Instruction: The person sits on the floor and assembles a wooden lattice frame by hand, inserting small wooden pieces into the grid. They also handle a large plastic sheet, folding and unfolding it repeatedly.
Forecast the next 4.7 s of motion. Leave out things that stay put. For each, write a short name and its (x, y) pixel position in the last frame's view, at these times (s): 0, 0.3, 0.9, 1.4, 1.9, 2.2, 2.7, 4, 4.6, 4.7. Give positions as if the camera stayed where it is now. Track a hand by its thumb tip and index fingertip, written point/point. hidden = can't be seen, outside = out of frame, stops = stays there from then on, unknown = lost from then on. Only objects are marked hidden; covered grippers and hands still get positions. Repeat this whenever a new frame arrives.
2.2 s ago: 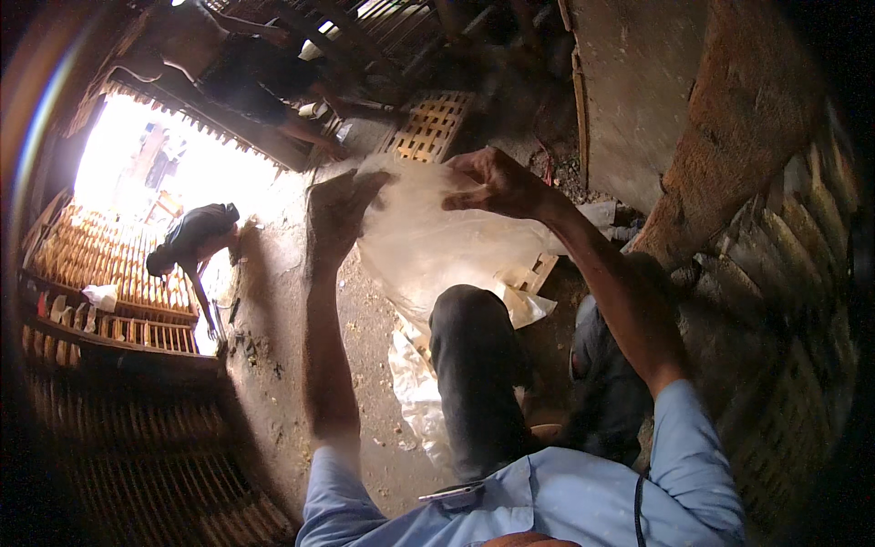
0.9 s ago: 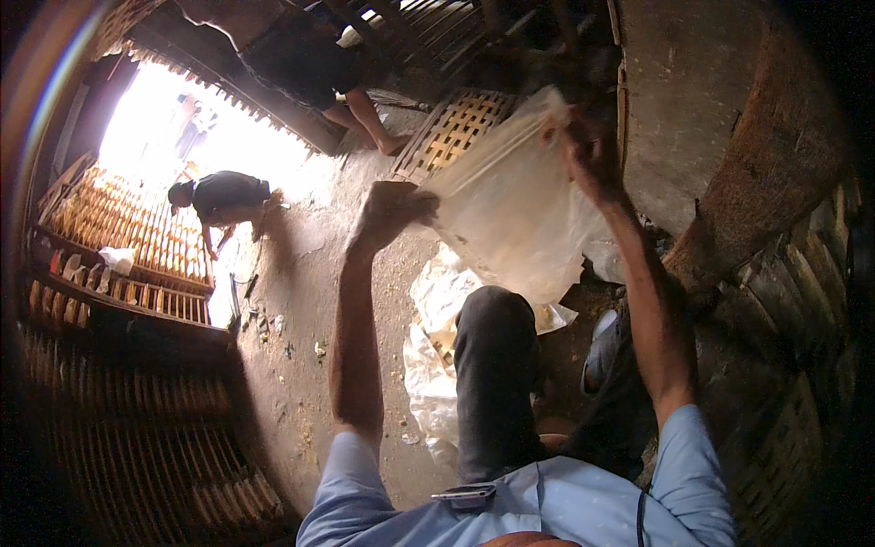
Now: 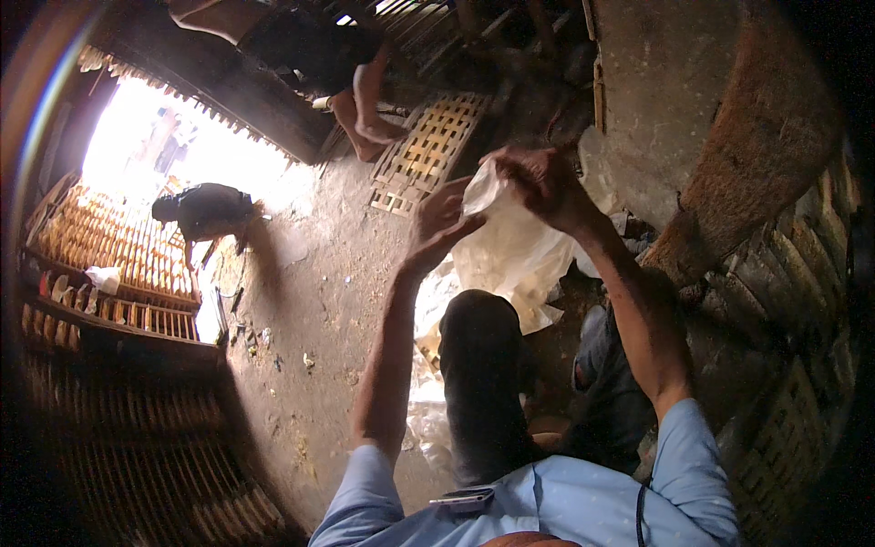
large translucent plastic sheet: (509, 243) (526, 230) (522, 247) (510, 254) (499, 247) (467, 218) (423, 221) (426, 235) (404, 250) (431, 259)
left hand: (481, 208)/(476, 197) (466, 204)/(475, 208) (469, 198)/(464, 184) (447, 188)/(453, 191) (441, 191)/(444, 183) (352, 180)/(359, 172) (339, 200)/(310, 176) (341, 176)/(353, 169) (267, 235)/(243, 232) (335, 234)/(296, 206)
right hand: (507, 159)/(501, 163) (516, 142)/(526, 156) (492, 173)/(518, 191) (480, 197)/(486, 192) (493, 203)/(492, 181) (521, 166)/(524, 157) (473, 168)/(477, 166) (449, 217)/(455, 203) (496, 187)/(497, 187) (489, 202)/(484, 197)

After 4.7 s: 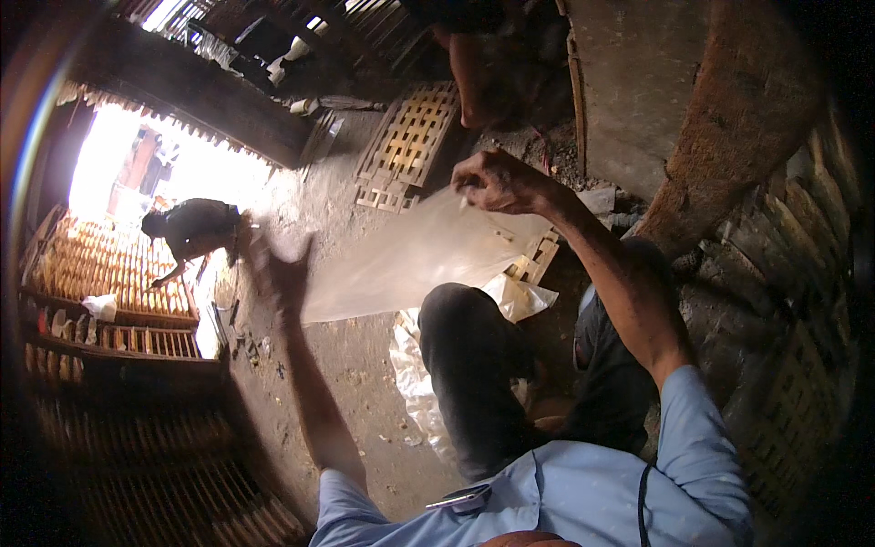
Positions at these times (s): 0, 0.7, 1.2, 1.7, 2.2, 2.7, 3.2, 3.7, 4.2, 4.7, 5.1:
large translucent plastic sheet: (410, 257) (477, 217) (429, 222) (410, 216) (403, 196) (460, 240) (427, 232) (439, 245) (412, 238) (404, 241) (478, 245)
left hand: (312, 243)/(271, 220) (431, 219)/(430, 213) (381, 204)/(388, 210) (346, 204)/(355, 201) (285, 208)/(284, 202) (429, 190)/(417, 176) (363, 185)/(362, 177) (387, 193)/(387, 189) (328, 187)/(340, 179) (256, 258)/(244, 249) (438, 211)/(425, 187)
right hand: (462, 193)/(456, 188) (461, 173)/(465, 173) (433, 219)/(445, 215) (455, 211)/(461, 209) (485, 156)/(484, 147) (469, 197)/(457, 200) (470, 212)/(478, 210) (431, 210)/(434, 208) (445, 227)/(443, 219) (487, 162)/(493, 163) (447, 192)/(444, 191)

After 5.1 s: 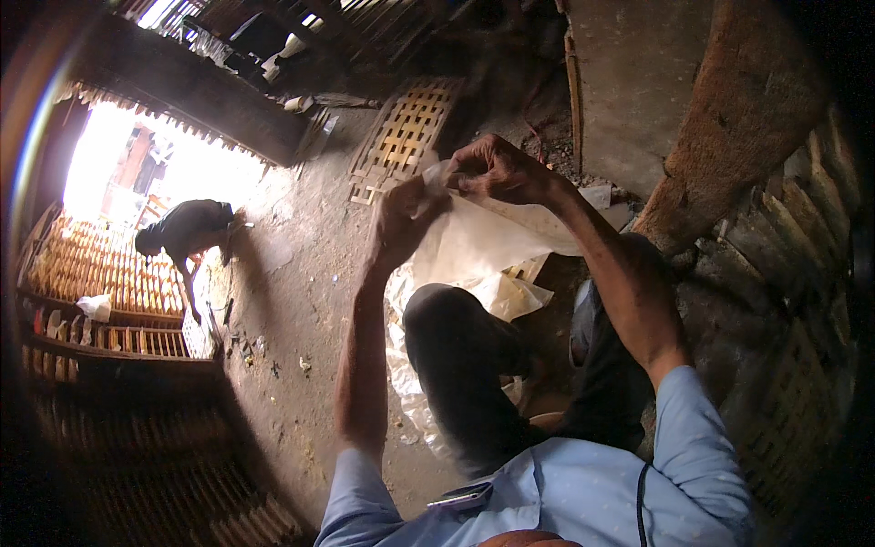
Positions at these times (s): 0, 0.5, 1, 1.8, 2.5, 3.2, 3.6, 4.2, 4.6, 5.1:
large translucent plastic sheet: (479, 239) (431, 222) (414, 225) (454, 243) (396, 228) (469, 251) (461, 221) (432, 221) (420, 214) (457, 246)
left hand: (439, 205)/(426, 181) (352, 186)/(358, 183) (310, 189)/(321, 187) (418, 168)/(422, 160) (242, 207)/(247, 195) (455, 211)/(450, 196) (403, 186)/(410, 192) (314, 195)/(334, 202) (275, 211)/(292, 210) (414, 185)/(400, 157)
right hand: (448, 186)/(445, 184) (497, 188)/(501, 165) (490, 182)/(497, 183) (442, 186)/(436, 172) (489, 199)/(491, 196) (450, 199)/(446, 189) (457, 211)/(448, 169) (473, 168)/(466, 167) (478, 137)/(478, 146) (447, 195)/(440, 196)

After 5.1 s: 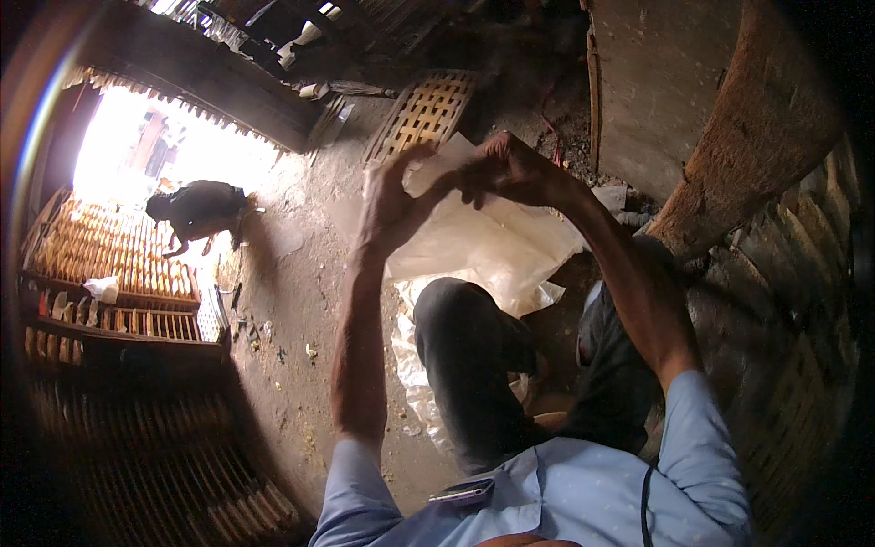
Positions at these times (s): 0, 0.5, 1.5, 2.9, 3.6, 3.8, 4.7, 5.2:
large translucent plastic sheet: (472, 239) (478, 229) (462, 236) (453, 231) (391, 236) (419, 245) (368, 193) (444, 306)
left hand: (431, 175)/(418, 147) (418, 173)/(425, 171) (435, 184)/(423, 154) (423, 158)/(418, 144) (279, 236)/(285, 228) (304, 242)/(303, 244) (284, 252)/(282, 251) (377, 335)/(381, 332)
right hand: (464, 187)/(457, 188) (453, 188)/(454, 175) (450, 171)/(457, 170) (443, 183)/(445, 180) (521, 153)/(514, 137) (494, 129)/(488, 116) (450, 48)/(437, 40) (530, 219)/(531, 217)

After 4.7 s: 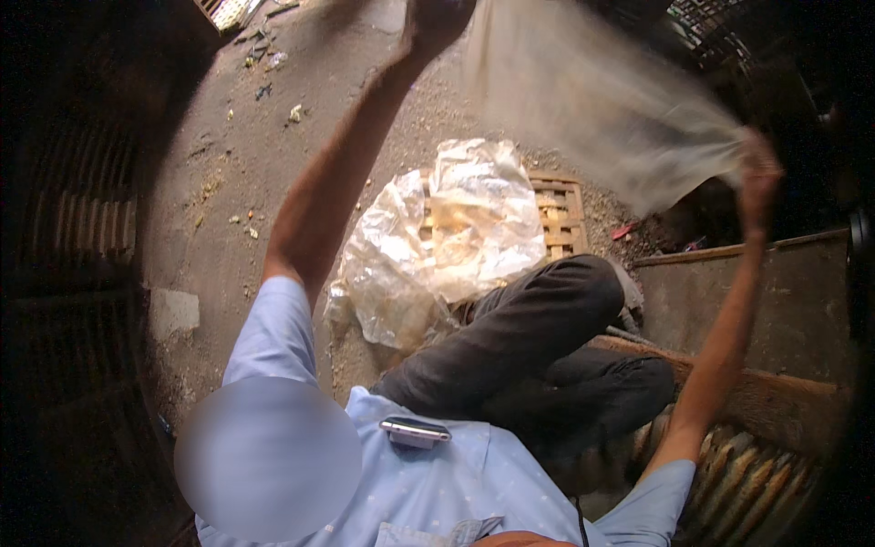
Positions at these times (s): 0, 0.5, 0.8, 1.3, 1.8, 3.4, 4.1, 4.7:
large translucent plastic sheet: (595, 103) (502, 223) (547, 190) (571, 149) (550, 200) (536, 97) (585, 189) (610, 189)
left hand: (458, 24)/(452, 21) (411, 174)/(412, 174) (533, 104)/(532, 99) (494, 103)/(482, 74) (585, 179)/(589, 151) (459, 145)/(460, 140) (606, 160)/(625, 114) (567, 140)/(573, 167)
right hand: (742, 153)/(741, 137) (625, 255)/(622, 252) (609, 205)/(637, 149) (678, 171)/(666, 158) (617, 185)/(623, 168) (659, 202)/(651, 197) (604, 178)/(604, 156) (668, 196)/(660, 191)

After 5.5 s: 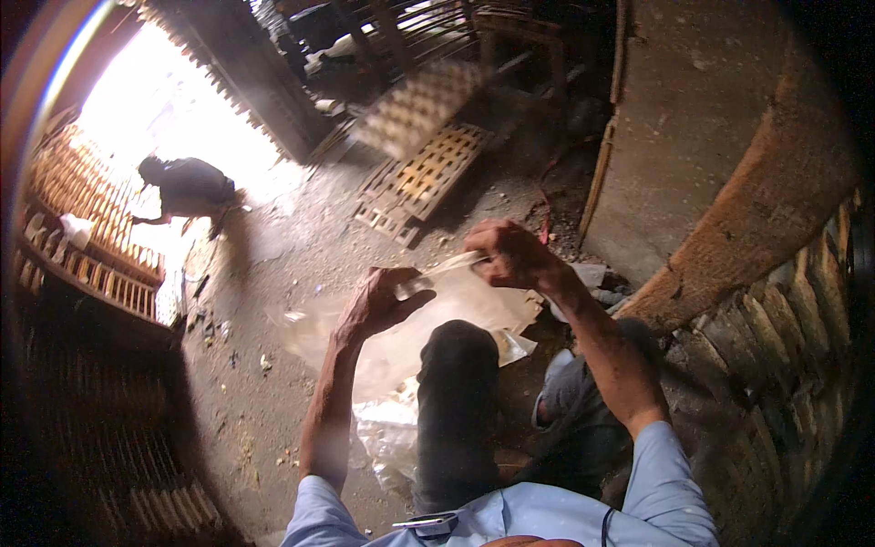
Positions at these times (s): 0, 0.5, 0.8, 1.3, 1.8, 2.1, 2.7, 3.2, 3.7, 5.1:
large translucent plastic sheet: (417, 317) (442, 298) (456, 291) (365, 167) (389, 238) (377, 275) (388, 310) (405, 269) (422, 267) (425, 225)
left hand: (425, 299)/(415, 285) (374, 301)/(367, 284) (380, 285)/(379, 281) (267, 277)/(262, 276) (286, 257)/(281, 253) (326, 340)/(324, 338) (386, 248)/(385, 227) (374, 230)/(373, 220) (348, 205)/(350, 193) (340, 231)/(341, 226)
right hand: (475, 263)/(475, 253) (485, 216)/(496, 214) (503, 206)/(510, 200) (499, 143)/(498, 131) (503, 123)/(496, 112) (492, 267)/(500, 263) (408, 276)/(406, 245) (443, 226)/(437, 234) (456, 257)/(458, 255) (515, 147)/(506, 165)

